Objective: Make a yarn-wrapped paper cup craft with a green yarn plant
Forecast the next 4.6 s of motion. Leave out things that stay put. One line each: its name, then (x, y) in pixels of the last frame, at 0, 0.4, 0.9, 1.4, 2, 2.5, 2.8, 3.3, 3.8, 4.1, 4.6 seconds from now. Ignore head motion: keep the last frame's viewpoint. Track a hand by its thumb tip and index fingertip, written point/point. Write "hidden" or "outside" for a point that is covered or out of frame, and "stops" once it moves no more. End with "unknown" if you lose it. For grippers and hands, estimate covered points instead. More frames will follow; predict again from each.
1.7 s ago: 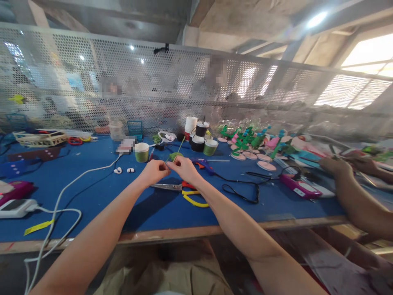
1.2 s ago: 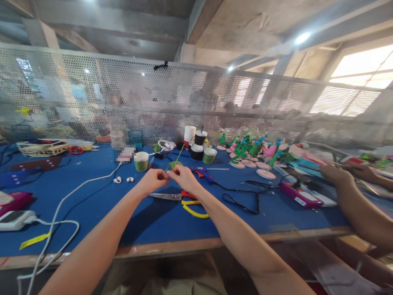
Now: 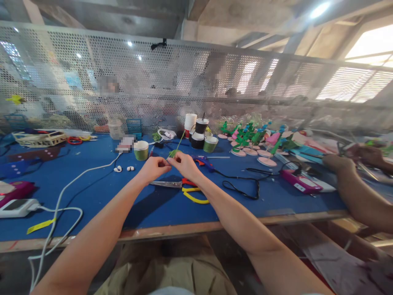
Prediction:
thin green yarn-wrapped stick: (177, 150) (167, 148) (161, 138) (153, 150) (147, 145) (151, 147) (149, 149) (149, 151) stops
blue hot glue gun: (203, 161) (203, 161) (203, 161) (203, 161) (203, 161) (198, 158) (204, 147) (190, 156) stops
left hand: (172, 168)/(169, 169) (172, 159)/(168, 162) (172, 157)/(168, 159) (169, 154)/(164, 160) (161, 150)/(159, 155) (168, 154)/(166, 159) (165, 154)/(163, 160) stops
right hand: (168, 159)/(176, 164) (166, 156)/(168, 164) (168, 156)/(172, 162) (167, 158)/(172, 163) (176, 170)/(174, 169) (205, 165)/(204, 163) (204, 158)/(204, 157) (185, 164)/(187, 170) stops

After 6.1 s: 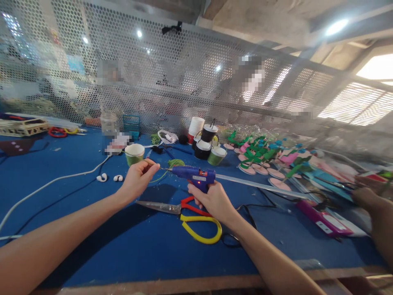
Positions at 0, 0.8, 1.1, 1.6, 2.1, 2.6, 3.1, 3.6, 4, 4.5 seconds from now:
thin green yarn-wrapped stick: (144, 161) (143, 143) (149, 130) (155, 132) (168, 153) (177, 159) (182, 157) (185, 145) (192, 141) (194, 137)
blue hot glue gun: (198, 176) (212, 161) (228, 155) (216, 172) (222, 171) stops
left hand: (160, 165)/(158, 171) (163, 148)/(159, 154) (172, 140)/(169, 146) (174, 150)/(170, 158) (175, 175)/(164, 180) (177, 185)/(161, 185) (179, 181)/(165, 184) (169, 162)/(167, 167) (172, 152)/(167, 157) (173, 150)/(169, 154)
right hand: (188, 186)/(192, 192) (204, 171)/(206, 179) (219, 159)/(222, 170) (210, 169)/(218, 173) (168, 164)/(170, 160) (175, 175)/(172, 173) (178, 173)/(174, 172) (175, 154)/(177, 156) (178, 144)/(181, 146) (183, 140)/(183, 145)

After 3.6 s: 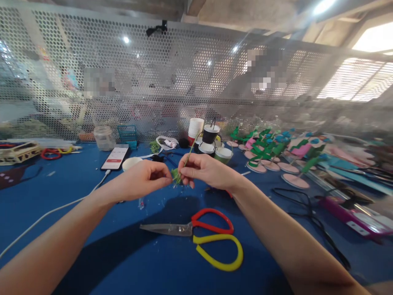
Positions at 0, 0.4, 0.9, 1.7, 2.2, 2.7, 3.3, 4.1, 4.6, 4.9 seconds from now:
thin green yarn-wrapped stick: (187, 158) (195, 153) (197, 149) (198, 154) stops
left hand: (173, 180)/(170, 185) (174, 169)/(169, 174) (175, 165)/(171, 171) (174, 166)/(171, 170) (176, 171)/(173, 174) (177, 170)/(174, 175) (175, 171)/(171, 175) (175, 170)/(171, 174) (175, 168)/(172, 173) (171, 168)/(170, 170)
right hand: (178, 170)/(181, 171) (180, 158)/(183, 160) (185, 155)/(185, 159) (184, 155)/(189, 158) stops

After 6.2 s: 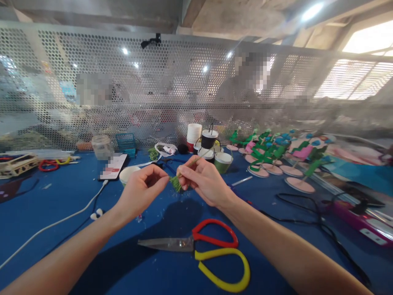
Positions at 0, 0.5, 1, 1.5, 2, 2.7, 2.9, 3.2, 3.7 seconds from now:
thin green yarn-wrapped stick: (195, 162) (197, 163) (191, 167) (180, 175) (174, 183) (170, 197) (174, 198) (172, 194) (166, 175)
left hand: (170, 178)/(167, 181) (173, 182)/(173, 184) (173, 180)/(171, 181) (171, 193)/(175, 185) (174, 196)/(182, 199) (169, 173)/(168, 174) (168, 172)/(166, 171) (159, 163)/(158, 162) (151, 159)/(150, 159)
right hand: (180, 167)/(187, 168) (182, 162)/(189, 165) (177, 166)/(181, 172) (171, 180)/(176, 183) (167, 187)/(175, 191) (166, 183)/(168, 179) (165, 184)/(165, 185) (170, 179)/(165, 178) (170, 182)/(172, 181)

